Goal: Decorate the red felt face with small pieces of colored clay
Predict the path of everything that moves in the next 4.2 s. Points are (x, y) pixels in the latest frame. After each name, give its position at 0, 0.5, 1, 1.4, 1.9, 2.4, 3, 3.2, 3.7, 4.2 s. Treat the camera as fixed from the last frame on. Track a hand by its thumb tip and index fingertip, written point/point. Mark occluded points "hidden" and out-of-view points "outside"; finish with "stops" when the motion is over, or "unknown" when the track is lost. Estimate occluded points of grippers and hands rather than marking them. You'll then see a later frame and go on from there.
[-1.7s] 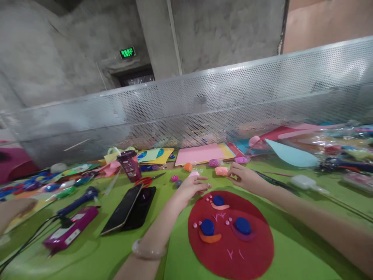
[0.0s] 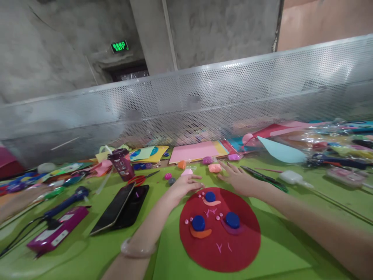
right hand: (237, 183)/(218, 177) (225, 178)/(222, 180) (221, 179)/(219, 180) (240, 247)/(231, 245) (238, 244)/(230, 243) (237, 244)/(230, 242) (237, 246)/(229, 242) (239, 250)/(231, 245) (238, 249)/(230, 244) (241, 249)/(226, 241)

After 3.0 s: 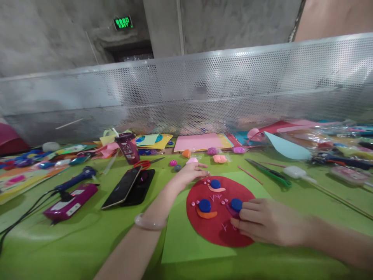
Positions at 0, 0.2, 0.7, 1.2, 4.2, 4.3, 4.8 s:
green utility knife: (271, 173) (271, 173) (271, 173) (271, 173) (274, 163) (273, 163) (280, 154)
left hand: (210, 173)/(208, 168) (210, 173)/(208, 168) (210, 173)/(208, 168) (210, 173)/(208, 168) (205, 164)/(206, 165) (203, 164)/(205, 164) (200, 163)/(201, 160)
right hand: (243, 227)/(235, 224) (245, 231)/(236, 226) (244, 229)/(236, 226) (248, 230)/(233, 223) (256, 152)/(256, 144) (254, 152)/(251, 144) (249, 161)/(240, 149)

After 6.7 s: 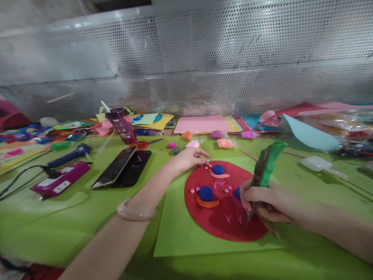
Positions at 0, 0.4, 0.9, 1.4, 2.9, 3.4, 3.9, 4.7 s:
green utility knife: (262, 176) (272, 174) (317, 196) (314, 195) (293, 166) stops
left hand: (207, 161)/(210, 158) (207, 161)/(210, 158) (207, 161)/(211, 158) (206, 162)/(211, 158) (203, 141)/(206, 134) (203, 141)/(207, 134) (204, 133)/(200, 125) (219, 150)/(210, 134)
right hand: (242, 197)/(249, 211) (249, 188)/(255, 205) (257, 212)/(261, 223) (255, 212)/(261, 222) unknown

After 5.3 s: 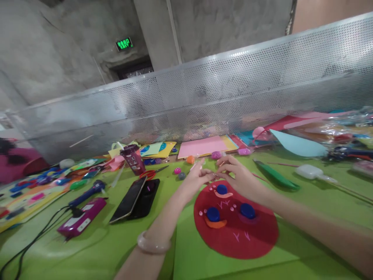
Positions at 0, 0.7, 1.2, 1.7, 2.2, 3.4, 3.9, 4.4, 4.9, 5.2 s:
left hand: (216, 173)/(205, 157) (209, 176)/(205, 164) (207, 175)/(203, 167) (205, 173)/(203, 166) (207, 175)/(204, 167) (205, 178)/(205, 170) (206, 178)/(207, 172) stops

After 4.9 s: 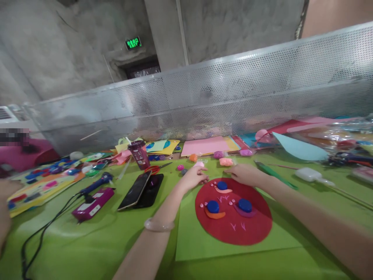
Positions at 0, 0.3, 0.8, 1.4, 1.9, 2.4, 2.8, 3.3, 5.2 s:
right hand: (233, 173)/(225, 172) (233, 174)/(224, 171) (226, 177)/(224, 172) (232, 173)/(224, 172) (226, 174)/(228, 173) (233, 166)/(228, 164) (233, 226)/(227, 227) (232, 224)/(225, 226) (239, 220)/(223, 216)

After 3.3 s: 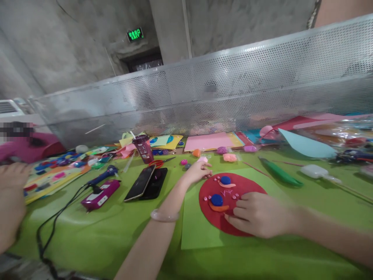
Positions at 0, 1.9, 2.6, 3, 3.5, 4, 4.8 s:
left hand: (212, 171)/(213, 168) (211, 170)/(212, 165) (223, 168)/(222, 156) (223, 168)/(223, 157) (221, 165)/(220, 154) (217, 169)/(215, 164) (218, 172)/(217, 167)
right hand: (237, 217)/(230, 219) (244, 214)/(228, 209) (228, 166)/(224, 167) (227, 166)/(224, 170) (229, 164)/(225, 166) (236, 163)/(236, 167) (249, 168)/(236, 166)

